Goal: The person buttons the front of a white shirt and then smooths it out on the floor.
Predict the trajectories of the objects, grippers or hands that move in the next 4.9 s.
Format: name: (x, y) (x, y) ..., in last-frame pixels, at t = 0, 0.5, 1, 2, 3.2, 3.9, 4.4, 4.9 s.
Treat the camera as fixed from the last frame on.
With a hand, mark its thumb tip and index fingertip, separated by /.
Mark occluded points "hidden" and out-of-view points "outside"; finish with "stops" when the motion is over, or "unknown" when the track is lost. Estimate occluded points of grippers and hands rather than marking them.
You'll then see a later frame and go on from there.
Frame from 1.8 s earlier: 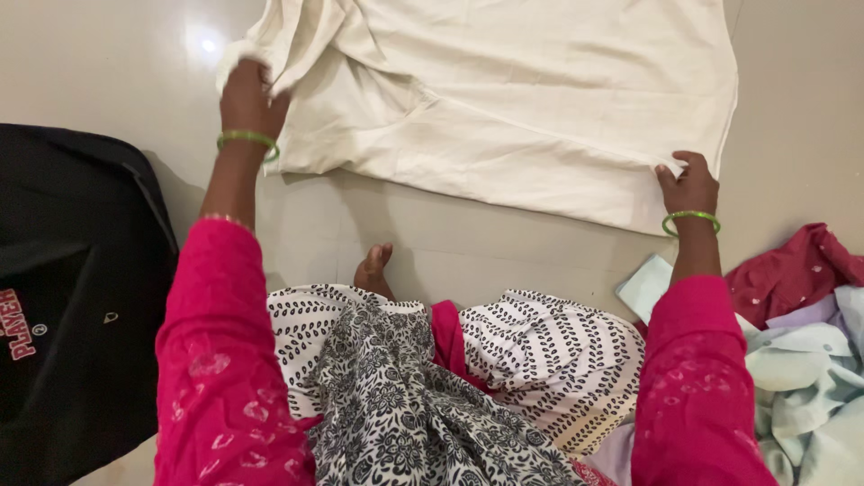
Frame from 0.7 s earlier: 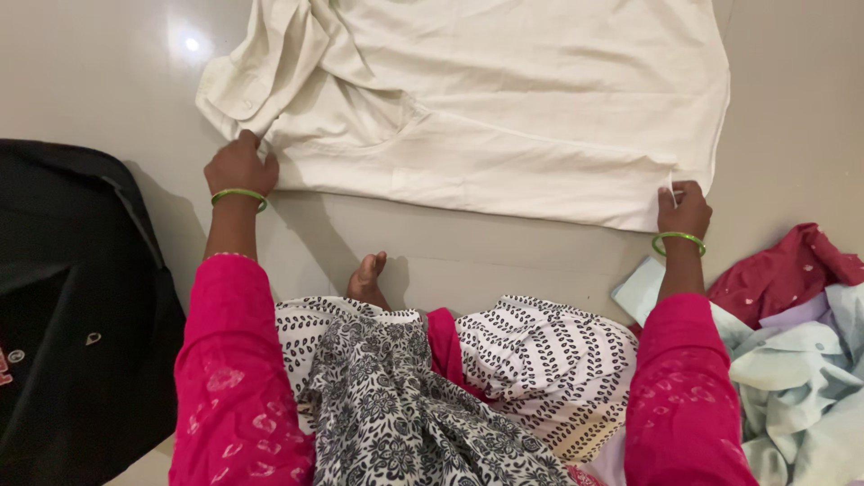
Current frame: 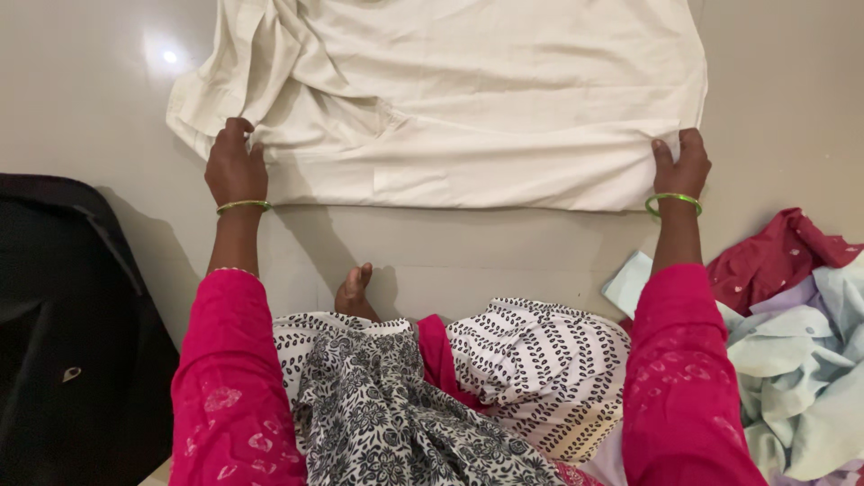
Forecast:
white long-sleeved shirt: (459, 86) (463, 88) (461, 88) (458, 86) (452, 89) (446, 101) stops
left hand: (258, 147)/(247, 130) (303, 147)/(291, 129) (370, 200)/(358, 153) (232, 144)/(223, 125) (282, 128)/(264, 117) (395, 201)/(390, 187) (394, 205)/(372, 170) (393, 205)/(370, 172)
right hand: (656, 144)/(672, 142) (609, 149)/(634, 128) (519, 193)/(535, 149) (539, 194)/(557, 156) (475, 195)/(489, 161) (414, 175)/(419, 167) (458, 28)/outside (590, 74)/(584, 45)

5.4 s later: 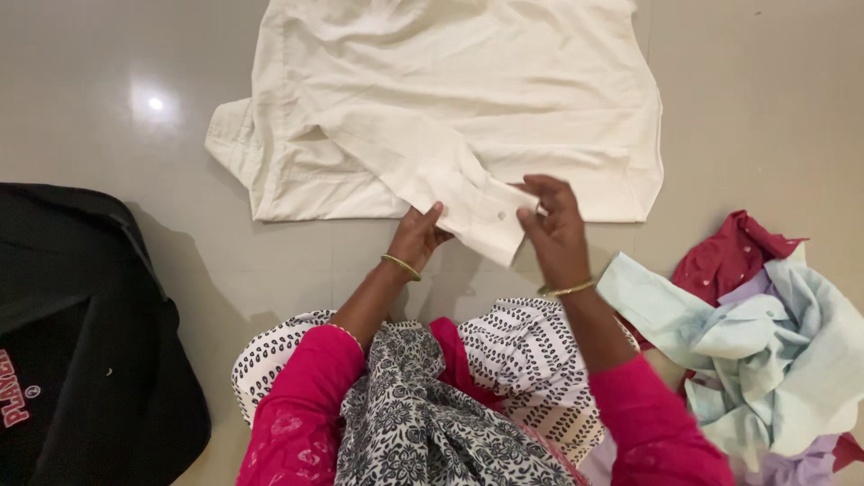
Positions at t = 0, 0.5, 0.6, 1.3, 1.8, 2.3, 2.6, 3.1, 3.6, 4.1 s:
left hand: (436, 206)/(442, 196) (426, 192)/(422, 192) (390, 176)/(386, 176) (309, 160)/(299, 155) (299, 179)/(280, 185) (320, 149)/(311, 139) (390, 125)/(392, 109) (382, 103)/(371, 97) (364, 123)/(378, 116) (377, 130)/(366, 124)
right hand: (518, 210)/(530, 180) (546, 222)/(571, 179) (577, 222)/(596, 171) (670, 172)/(681, 128) (626, 186)/(629, 150) (617, 186)/(634, 155) (614, 195)/(636, 163) (625, 180)/(644, 149) (634, 170)/(636, 157) (623, 183)/(627, 159)

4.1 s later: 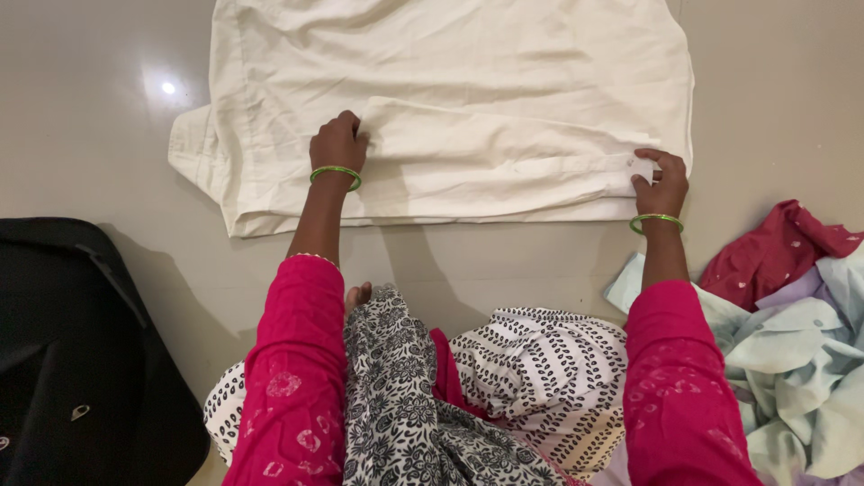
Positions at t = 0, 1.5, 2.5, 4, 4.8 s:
white long-sleeved shirt: (447, 100) (434, 177) stops
left hand: (367, 136)/(356, 131) (375, 194)/(384, 171) (316, 171)/(289, 137) (228, 157)/(187, 127) (395, 160)/(402, 150)
right hand: (634, 180)/(638, 154) (500, 205)/(521, 159) (553, 183)/(580, 143) (586, 166)/(609, 131) (481, 192)/(479, 155)

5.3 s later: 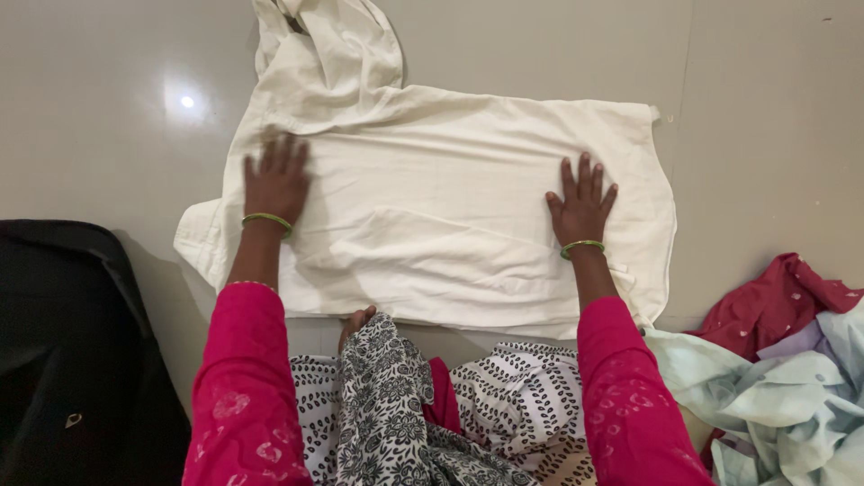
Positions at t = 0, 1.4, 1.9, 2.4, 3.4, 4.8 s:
white long-sleeved shirt: (443, 209) (437, 207) (435, 206) (430, 234) (427, 244) (417, 242)
left hand: (307, 176)/(306, 145) (264, 128)/(258, 115) (254, 99)/(230, 87) (244, 148)/(238, 146) (232, 195)/(246, 189) (227, 158)/(222, 159)
right hand: (546, 195)/(563, 161) (599, 130)/(623, 93) (607, 138)/(612, 127) (633, 227)/(630, 223) (615, 283)/(605, 279) (642, 208)/(658, 198)

